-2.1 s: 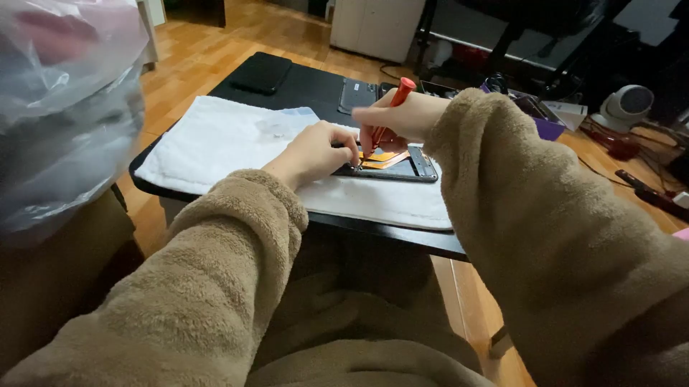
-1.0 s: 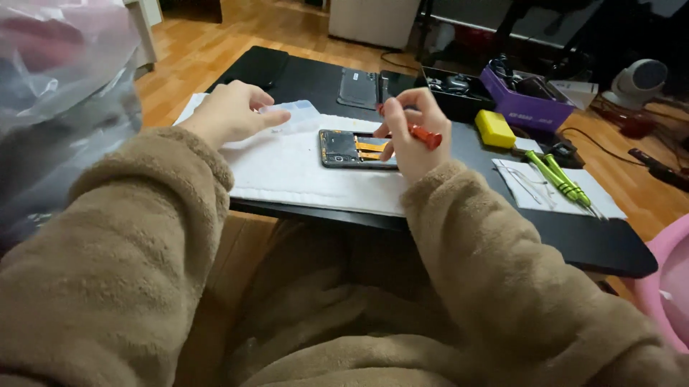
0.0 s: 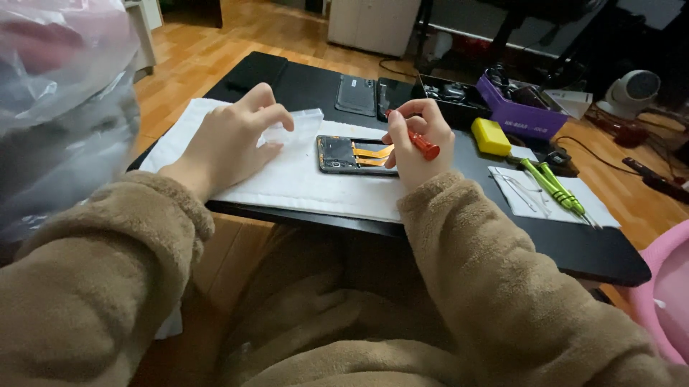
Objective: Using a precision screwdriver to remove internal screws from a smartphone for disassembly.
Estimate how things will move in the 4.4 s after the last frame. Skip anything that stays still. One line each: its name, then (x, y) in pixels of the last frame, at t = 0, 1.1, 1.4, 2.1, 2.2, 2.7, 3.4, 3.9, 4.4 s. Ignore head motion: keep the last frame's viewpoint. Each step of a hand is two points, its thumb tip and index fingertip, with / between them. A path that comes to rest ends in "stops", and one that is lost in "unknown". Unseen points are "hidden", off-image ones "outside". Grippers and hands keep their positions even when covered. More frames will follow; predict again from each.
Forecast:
red precision screwdriver: (411, 134) (362, 119) (297, 129) (295, 124) (294, 123) (310, 130) (327, 127) (332, 125) (335, 127)
small clear plastic box: (293, 129) (246, 108) (250, 119) (262, 116) stops
tiny dark screw: hidden hidden hidden hidden hidden (280, 135) (278, 125) (281, 147) (280, 161)
left hand: (280, 145)/(284, 129) (242, 99)/(222, 96) (241, 102)/(227, 107) (234, 100)/(231, 97) (244, 112)/(248, 108) (281, 141)/(279, 145) (274, 127)/(275, 133) (276, 151)/(276, 155) (251, 133)/(265, 144)
right hand: (393, 114)/(397, 108) (342, 137)/(336, 131) (289, 139)/(274, 143) (289, 133)/(283, 142) (303, 129)/(285, 140) (281, 131)/(286, 144) (313, 124)/(301, 129) (321, 121)/(309, 126) (321, 117)/(313, 124)

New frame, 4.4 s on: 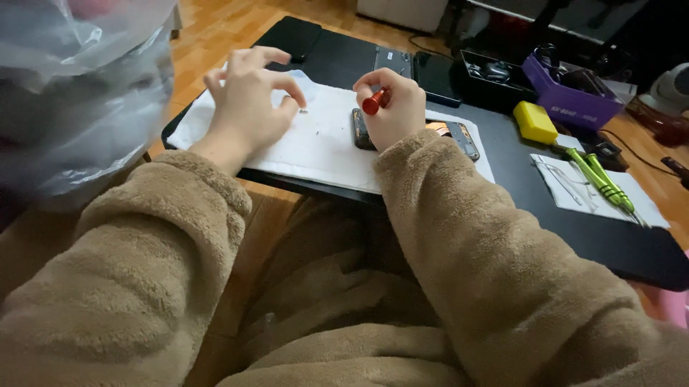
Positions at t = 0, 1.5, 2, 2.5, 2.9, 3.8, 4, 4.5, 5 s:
left hand: (290, 101)/(304, 114) (292, 113)/(295, 122) (300, 106)/(296, 118) (294, 95)/(300, 106) (305, 111)/(300, 122) (304, 114)/(299, 125) (301, 111)/(299, 124) (294, 111)/(295, 123) (284, 109)/(292, 120)

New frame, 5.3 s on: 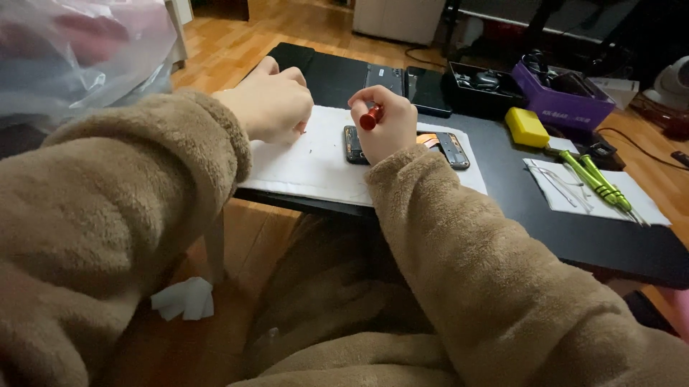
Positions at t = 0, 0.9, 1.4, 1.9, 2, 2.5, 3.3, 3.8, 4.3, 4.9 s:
tiny dark screw: hidden hidden hidden hidden hidden hidden hidden hidden (299, 130) (319, 101)
left hand: (294, 128)/(289, 136) (296, 134)/(287, 137) (294, 125)/(291, 133) (293, 126)/(291, 135) (292, 128)/(289, 141) (297, 131)/(286, 141) (299, 128)/(297, 127) (298, 123)/(298, 122) (298, 121)/(296, 125) (318, 102)/(323, 103)
right hand: (359, 102)/(349, 109) (357, 101)/(347, 107) (357, 101)/(347, 108) (357, 100)/(347, 108) (357, 101)/(347, 108) (358, 99)/(348, 106) (355, 104)/(348, 101) (356, 102)/(349, 101) (356, 103)/(346, 109) (340, 105)/(341, 109)

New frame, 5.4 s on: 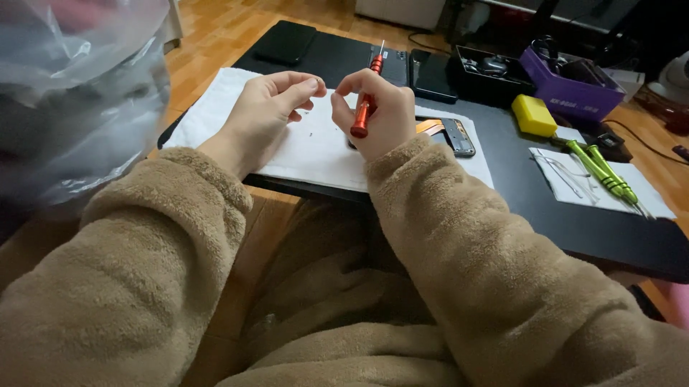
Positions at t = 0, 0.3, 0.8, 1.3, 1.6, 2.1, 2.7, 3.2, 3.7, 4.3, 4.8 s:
tiny dark screw: (324, 88) (327, 95) (329, 98) (328, 96) (322, 93) (301, 132) stops
left hand: (315, 83)/(322, 88) (321, 90)/(328, 94) (330, 94)/(332, 93) (327, 96)/(331, 92) (319, 94)/(323, 94) (298, 129)/(304, 136) (325, 109)/(337, 110) (329, 109)/(329, 115) (312, 104)/(311, 113) (267, 102)/(272, 109) (264, 95)/(267, 105)
right hand: (334, 96)/(342, 100) (330, 97)/(338, 99) (333, 106)/(337, 98) (337, 109)/(341, 102) (351, 96)/(350, 94) (354, 97)/(353, 98) (337, 112)/(339, 102) (333, 109)/(337, 113) (332, 110)/(330, 111) (351, 94)/(344, 97) (353, 94)/(343, 97)

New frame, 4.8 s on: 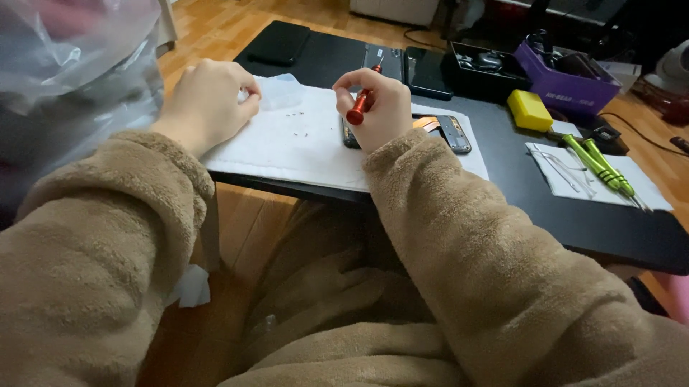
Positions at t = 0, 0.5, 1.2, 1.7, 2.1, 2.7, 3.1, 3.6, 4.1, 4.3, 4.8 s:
left hand: (256, 95)/(260, 105) (285, 114)/(283, 121) (289, 98)/(287, 100) (318, 96)/(317, 98) (319, 93)/(320, 96) (325, 91)/(336, 89) (327, 93)/(337, 85) (318, 92)/(323, 80) (329, 94)/(333, 85) (286, 116)/(302, 117) (276, 128)/(286, 147)
right hand: (344, 92)/(334, 95) (344, 92)/(335, 96) (342, 92)/(333, 96) (330, 98)/(330, 100) (327, 99)/(331, 103) (333, 95)/(337, 102) (331, 92)/(336, 95) (339, 95)/(338, 97) (339, 90)/(338, 94) (338, 95)/(338, 97) (335, 100)/(337, 100)

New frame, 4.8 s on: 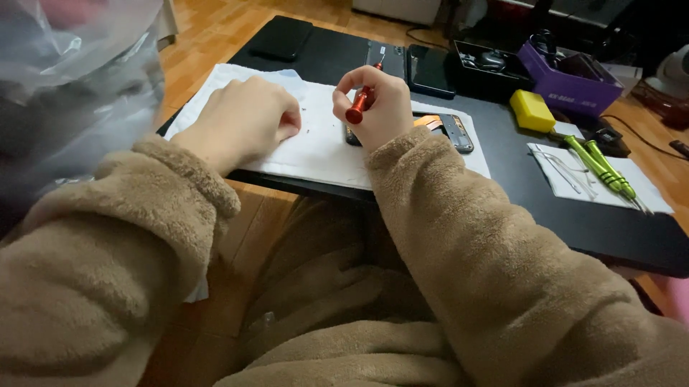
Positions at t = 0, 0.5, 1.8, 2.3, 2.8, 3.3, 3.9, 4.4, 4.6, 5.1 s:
red precision screwdriver: (365, 92) (364, 93) (363, 96) (365, 94) (361, 95) (359, 96) (360, 95) (360, 96) (359, 97) (345, 110)
tiny dark screw: (297, 132) (297, 132) (298, 131) (330, 89) (326, 87) (325, 86) (324, 94) (324, 94) (323, 96) (315, 114)
left hand: (277, 125)/(287, 144) (290, 127)/(294, 135) (292, 134)/(297, 130) (328, 93)/(329, 93) (327, 92)/(327, 95) (325, 94)/(324, 96) (324, 99)/(324, 101) (322, 98)/(323, 99) (323, 99)/(323, 100) (312, 118)/(314, 121)
right hand: (338, 97)/(339, 98) (340, 98)/(340, 101) (339, 103)/(339, 99) (333, 92)/(334, 94) (333, 91)/(329, 98) (335, 94)/(330, 101) (330, 97)/(331, 103) (330, 99)/(329, 104) (327, 98)/(327, 103) (321, 120)/(321, 125)

